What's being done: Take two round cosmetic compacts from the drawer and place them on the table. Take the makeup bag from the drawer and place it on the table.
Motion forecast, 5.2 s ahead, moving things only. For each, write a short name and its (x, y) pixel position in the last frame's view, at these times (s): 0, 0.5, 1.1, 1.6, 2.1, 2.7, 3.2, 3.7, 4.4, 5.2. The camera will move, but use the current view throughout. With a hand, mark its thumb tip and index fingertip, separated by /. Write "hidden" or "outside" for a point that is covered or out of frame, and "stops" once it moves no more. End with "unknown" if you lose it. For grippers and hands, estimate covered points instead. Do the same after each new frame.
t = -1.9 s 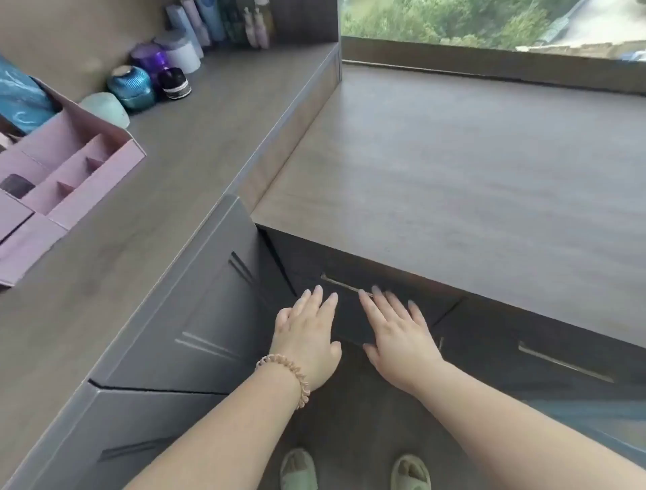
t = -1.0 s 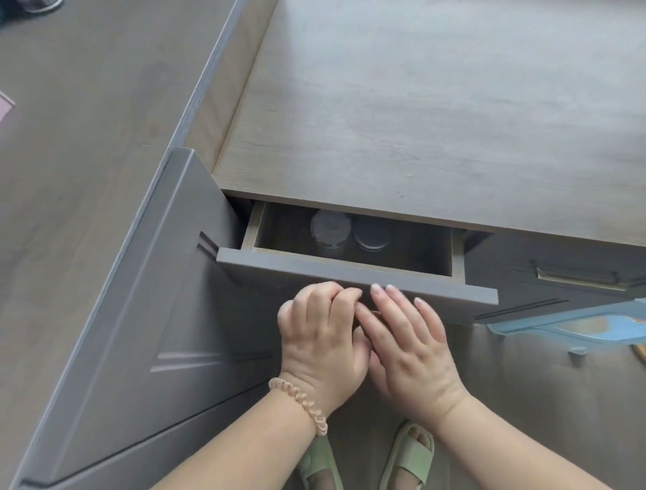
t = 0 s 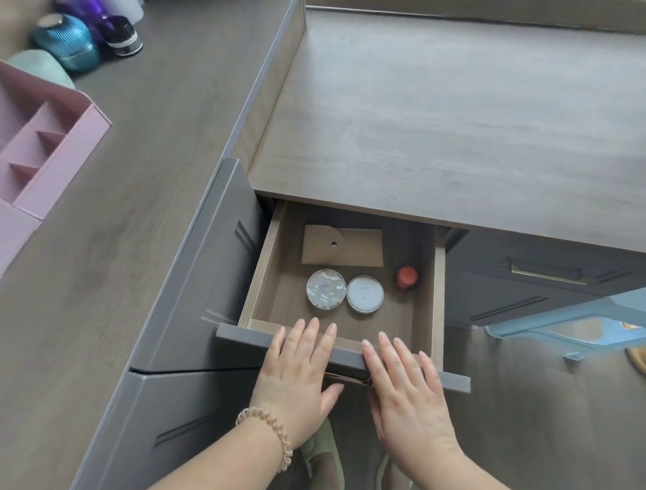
round compact with marbled lid: (326, 289) (326, 289) (332, 295) (400, 266) outside outside outside outside outside outside
round smooth silver compact: (364, 294) (364, 294) (357, 301) (442, 280) outside outside outside outside outside outside
left hand: (341, 390)/(325, 338) (349, 310)/(333, 266) (325, 306)/(330, 270) (394, 292)/(387, 230) outside outside outside outside outside (416, 306)/(384, 281)
right hand: (378, 396)/(371, 346) (364, 335)/(373, 294) (357, 310)/(347, 281) (435, 312)/(437, 251) outside outside outside outside outside (421, 285)/(392, 259)

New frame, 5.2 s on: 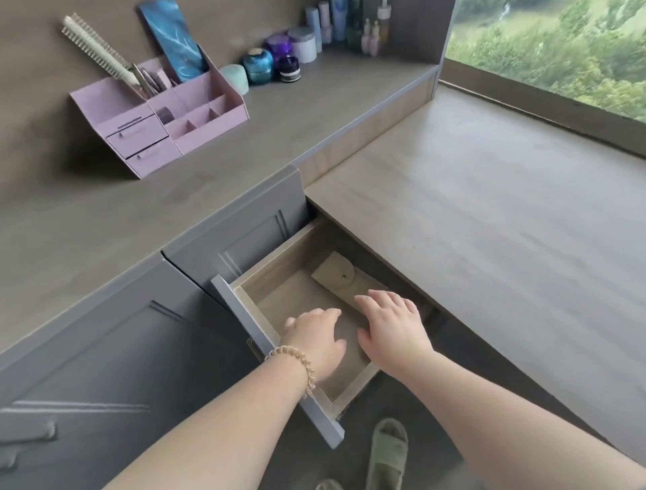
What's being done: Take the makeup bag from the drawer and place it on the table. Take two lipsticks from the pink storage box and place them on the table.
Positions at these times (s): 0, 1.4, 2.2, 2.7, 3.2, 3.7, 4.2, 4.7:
beige snap-button makeup pouch: (350, 282) (317, 264) outside outside outside outside hidden hidden
left hand: (346, 334)/(341, 304) (310, 266)/(291, 242) outside outside outside outside outside outside/(369, 419)
right hand: (361, 322)/(354, 291) (324, 281)/(329, 255) outside outside outside outside outside outside/(492, 406)

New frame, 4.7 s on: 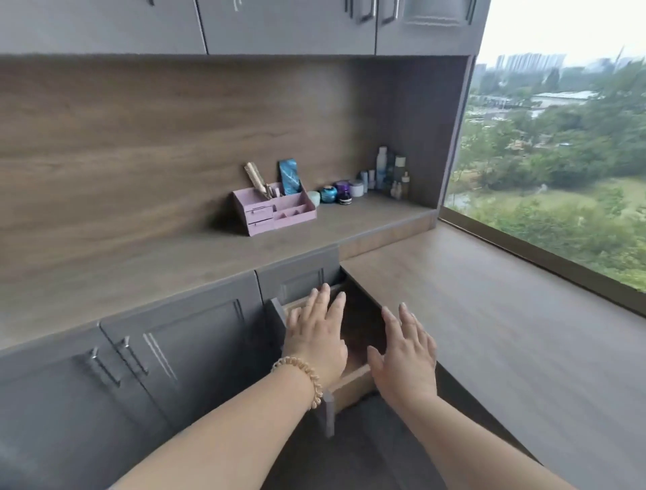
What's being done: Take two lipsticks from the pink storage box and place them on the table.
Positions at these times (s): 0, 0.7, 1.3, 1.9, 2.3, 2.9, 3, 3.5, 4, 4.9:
small pink organizer drawer: (261, 226) (261, 226) (261, 226) (256, 225) (256, 230) (265, 237) (263, 233) (268, 238) stops
peach lip gloss tube: hidden hidden hidden hidden hidden (259, 238) (259, 238) (257, 230) (255, 223) (437, 240)
cream lip gloss applicator cap: hidden hidden hidden hidden hidden (252, 231) (252, 231) (253, 224) (254, 217) (442, 228)
black lipstick: hidden hidden hidden hidden hidden (261, 226) (261, 226) (261, 229) (263, 221) (455, 243)
left hand: (341, 331)/(342, 284) (230, 262)/(225, 229) (238, 223)/(238, 199) (234, 216)/(242, 201) (233, 212)/(243, 206) (234, 216)/(242, 201) (237, 220)/(242, 201) (262, 236)/(256, 235) (259, 228)/(257, 214) (444, 255)/(451, 225)
right hand: (369, 341)/(387, 301) (259, 264)/(265, 237) (257, 233)/(255, 213) (258, 231)/(253, 217) (261, 233)/(254, 224) (269, 252)/(269, 245) (262, 241)/(266, 238) (262, 233)/(266, 229) (262, 219)/(270, 227) (445, 252)/(455, 247)

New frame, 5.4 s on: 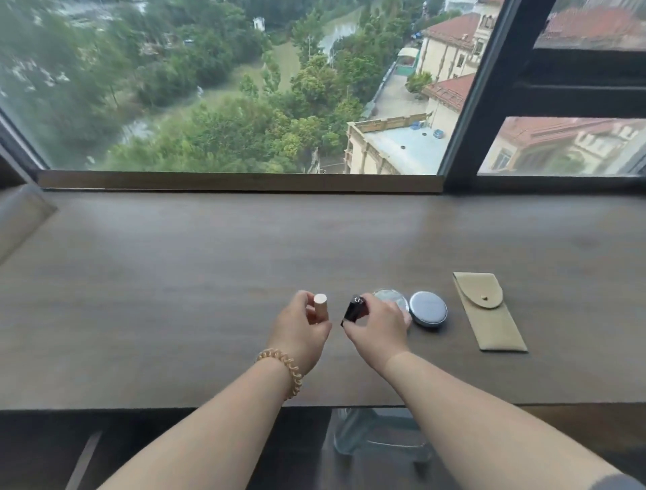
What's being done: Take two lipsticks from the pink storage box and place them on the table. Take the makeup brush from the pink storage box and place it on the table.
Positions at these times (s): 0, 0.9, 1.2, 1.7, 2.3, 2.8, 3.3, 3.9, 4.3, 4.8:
peach lip gloss tube: (321, 313) (341, 304) stops
cream lip gloss applicator cap: (320, 301) (342, 296) stops
left hand: (325, 322)/(321, 312) (341, 296)/(337, 295) (339, 303)/(334, 293) (299, 295)/(281, 264) outside unknown
right hand: (347, 315)/(353, 313) (353, 305)/(357, 298) (353, 312)/(363, 280) (339, 293)/(336, 264) outside outside outside outside outside outside

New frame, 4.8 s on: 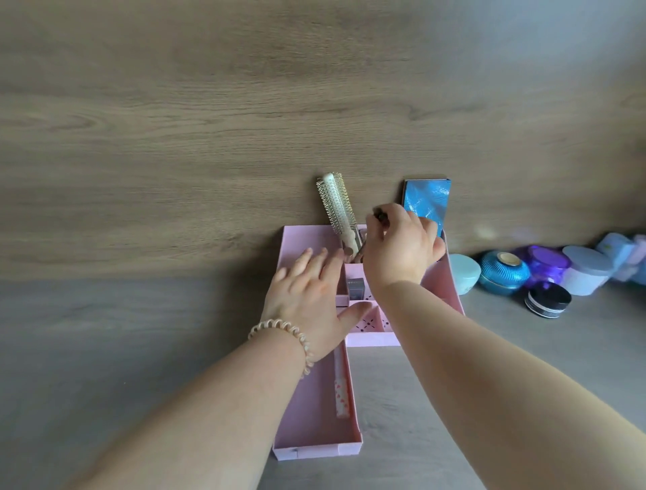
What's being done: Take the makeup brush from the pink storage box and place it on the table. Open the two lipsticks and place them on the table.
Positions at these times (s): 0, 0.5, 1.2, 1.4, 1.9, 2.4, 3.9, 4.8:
pair of slim brown makeup brushes: (371, 232) (394, 292) hidden hidden hidden hidden hidden hidden
left hand: (372, 299)/(339, 242) (374, 328)/(351, 253) unknown
right hand: (378, 213)/(375, 212) (402, 257)/(406, 257) unknown

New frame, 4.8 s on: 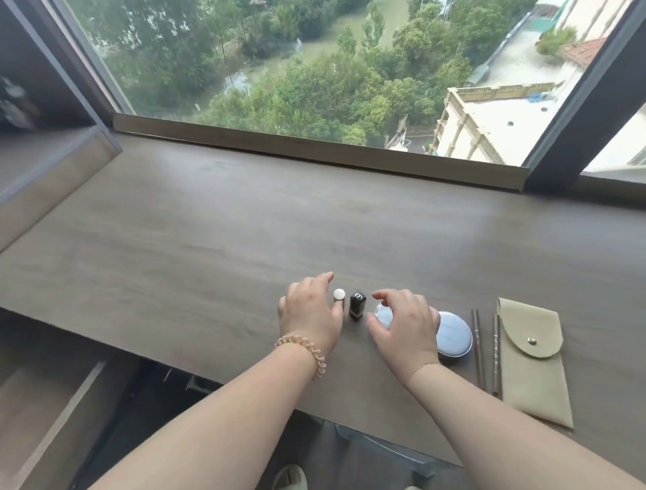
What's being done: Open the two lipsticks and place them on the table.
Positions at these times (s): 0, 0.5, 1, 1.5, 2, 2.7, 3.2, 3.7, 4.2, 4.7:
peach lip gloss tube: (339, 305) (337, 293) (341, 245) (369, 258) (384, 248) (394, 263) (372, 272) (369, 270) (365, 266) (354, 277)
cream lip gloss applicator cap: (339, 295) (341, 287) (360, 246) (390, 257) (412, 249) (419, 264) (394, 273) (402, 273) (398, 267) (383, 281)
left hand: (336, 293)/(329, 268) (337, 286)/(337, 286) (357, 253)/(353, 243) (396, 225)/(394, 282) (401, 221)/(377, 262) (424, 257)/(403, 274) (390, 266)/(382, 278) (388, 265)/(384, 279) (382, 265)/(382, 272) (370, 274)/(368, 282)
right hand: (369, 311)/(372, 296) (336, 291)/(342, 286) (379, 222)/(357, 264) (412, 217)/(393, 272) (422, 229)/(411, 260) (418, 246)/(420, 257) (394, 248)/(380, 284) (377, 273)/(389, 273) (379, 266)/(379, 277) (370, 268)/(373, 276)

